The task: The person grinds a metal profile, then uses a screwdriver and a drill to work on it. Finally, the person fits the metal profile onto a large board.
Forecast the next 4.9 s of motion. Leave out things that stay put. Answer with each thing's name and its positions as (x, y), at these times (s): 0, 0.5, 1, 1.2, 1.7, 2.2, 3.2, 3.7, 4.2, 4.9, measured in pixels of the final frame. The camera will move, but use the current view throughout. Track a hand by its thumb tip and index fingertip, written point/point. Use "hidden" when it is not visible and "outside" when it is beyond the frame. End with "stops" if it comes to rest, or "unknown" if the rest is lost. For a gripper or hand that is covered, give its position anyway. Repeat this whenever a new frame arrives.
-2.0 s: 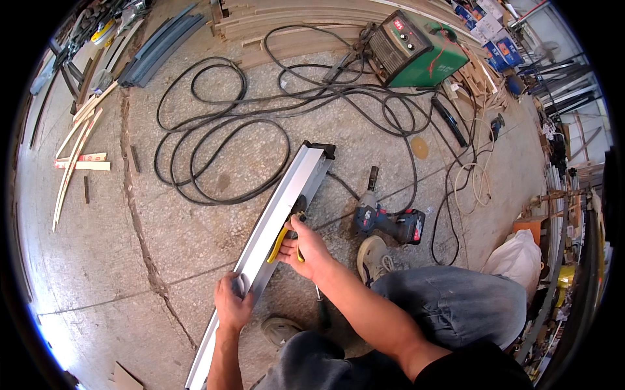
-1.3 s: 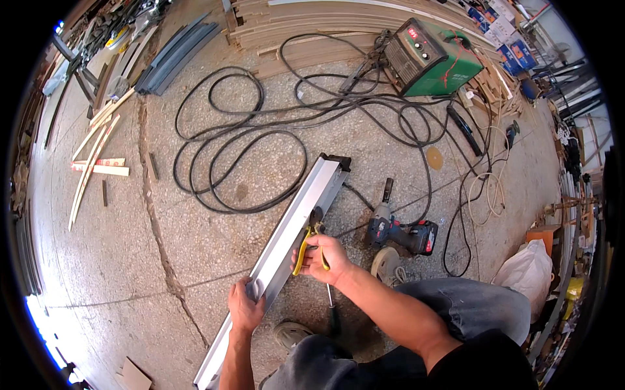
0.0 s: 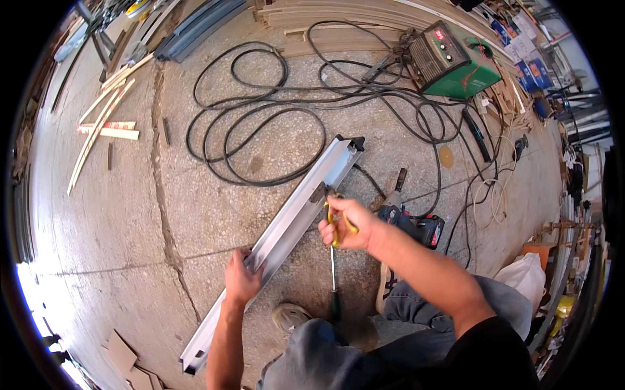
long silver metal profile: (277, 239) (280, 239) (278, 247) (270, 245) (269, 253) (263, 262) (259, 272) (258, 271) (261, 275) (265, 259)
yellow-handled pliers: (332, 209) (320, 217) (365, 183) (390, 216) (337, 187) (342, 184) (344, 178) (347, 177) (342, 203) (413, 200)
right hand: (330, 198)/(330, 212) (312, 208)/(313, 217) (387, 198)/(385, 184) (397, 228)/(398, 219) (361, 188)/(355, 178) (362, 183)/(356, 173) (361, 178)/(354, 168) (364, 178)/(358, 169) (346, 219)/(362, 214) (421, 217)/(423, 202)

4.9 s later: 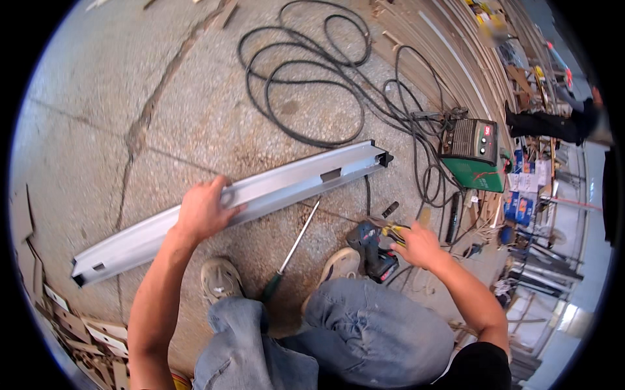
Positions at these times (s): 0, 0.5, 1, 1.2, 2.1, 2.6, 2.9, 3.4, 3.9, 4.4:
long silver metal profile: (234, 202) (266, 178) hidden hidden hidden hidden hidden hidden hidden hidden
left hand: (239, 208)/(226, 186) (213, 199)/(210, 183) unknown
right hand: (393, 248)/(399, 237) (413, 223)/(424, 202) unknown

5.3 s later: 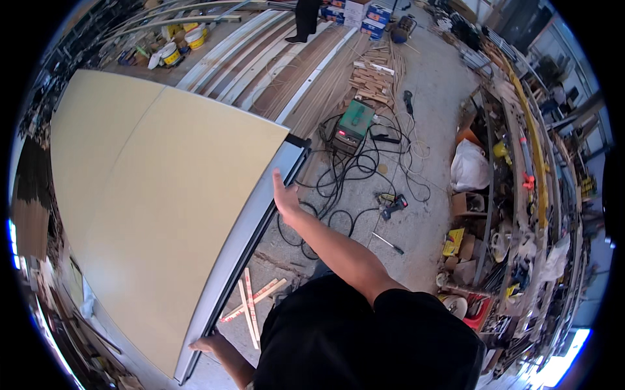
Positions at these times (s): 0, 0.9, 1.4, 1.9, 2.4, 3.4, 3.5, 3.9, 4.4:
long silver metal profile: (237, 249) (226, 236) (211, 232) (200, 230) (218, 222) (200, 263) (202, 266) (207, 275) (211, 279)
left hand: (186, 346)/(193, 333) (171, 334)/(180, 326) (172, 330)/(178, 320) (177, 335)/(186, 328) (181, 318)/(161, 331) (204, 300)/(200, 274) (204, 300)/(201, 274) (210, 299)/(203, 270) (206, 305)/(208, 279)
right hand: (275, 172)/(292, 188) (261, 171)/(270, 192) (250, 192)/(259, 208) (240, 189)/(252, 202) (258, 195)/(260, 199) (206, 291)/(208, 289) (207, 289)/(212, 290) (210, 284)/(209, 283) (212, 285)/(212, 286)

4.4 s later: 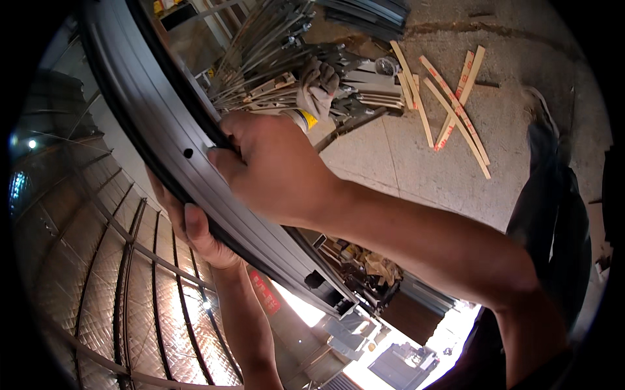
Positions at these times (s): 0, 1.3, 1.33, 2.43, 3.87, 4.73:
long silver metal profile: (193, 153) (229, 127) (229, 137) (208, 144) (289, 252) (306, 244)
left hand: (203, 218)/(181, 160) (197, 198)/(176, 169) (197, 199)/(178, 170) (215, 193)/(186, 163) (192, 179)/(187, 154) (198, 163)/(173, 144)
right hand: (223, 152)/(238, 150) (253, 143)/(255, 139) (251, 147)/(253, 141) (237, 152)/(246, 150) (274, 257)/(289, 210) (273, 223)/(282, 188)

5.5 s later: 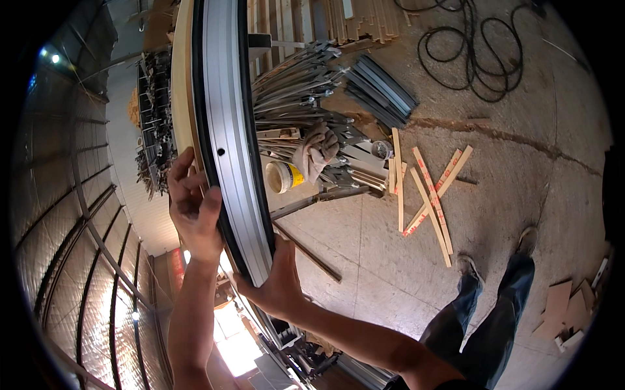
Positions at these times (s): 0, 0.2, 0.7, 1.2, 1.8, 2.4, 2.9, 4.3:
long silver metal profile: (230, 153) (233, 160) (231, 169) (233, 157) (232, 155) (227, 155) (230, 158) (230, 151)
left hand: (216, 190)/(211, 173) (219, 200)/(214, 185) (228, 197)/(212, 196) (225, 189)/(193, 161) (225, 183)/(192, 144) (216, 173)/(187, 145) (213, 169)/(188, 141) (219, 185)/(194, 143)
right hand: (238, 276)/(272, 233) (242, 282)/(272, 244) (238, 281)/(272, 244) (240, 287)/(279, 252) (260, 220)/(272, 217) (252, 218)/(268, 220) (329, 247)/(340, 249) (497, 268)/(501, 268)

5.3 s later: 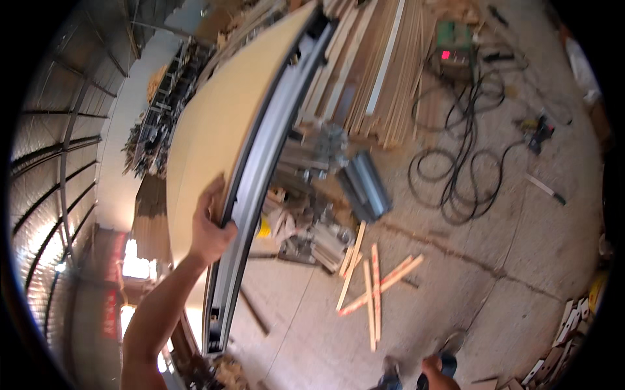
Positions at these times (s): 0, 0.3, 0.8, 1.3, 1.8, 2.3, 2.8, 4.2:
long silver metal profile: (250, 185) (268, 173) (291, 152) (286, 177) (280, 208) (275, 198) (287, 188) (351, 360)
left hand: (241, 189)/(232, 145) (246, 216)/(230, 179) (272, 186)/(259, 161) unknown
right hand: (427, 349)/(430, 352) (436, 348)/(438, 354) (468, 365)/(462, 372) (521, 351)/(511, 358) (549, 258)/(546, 272) unknown

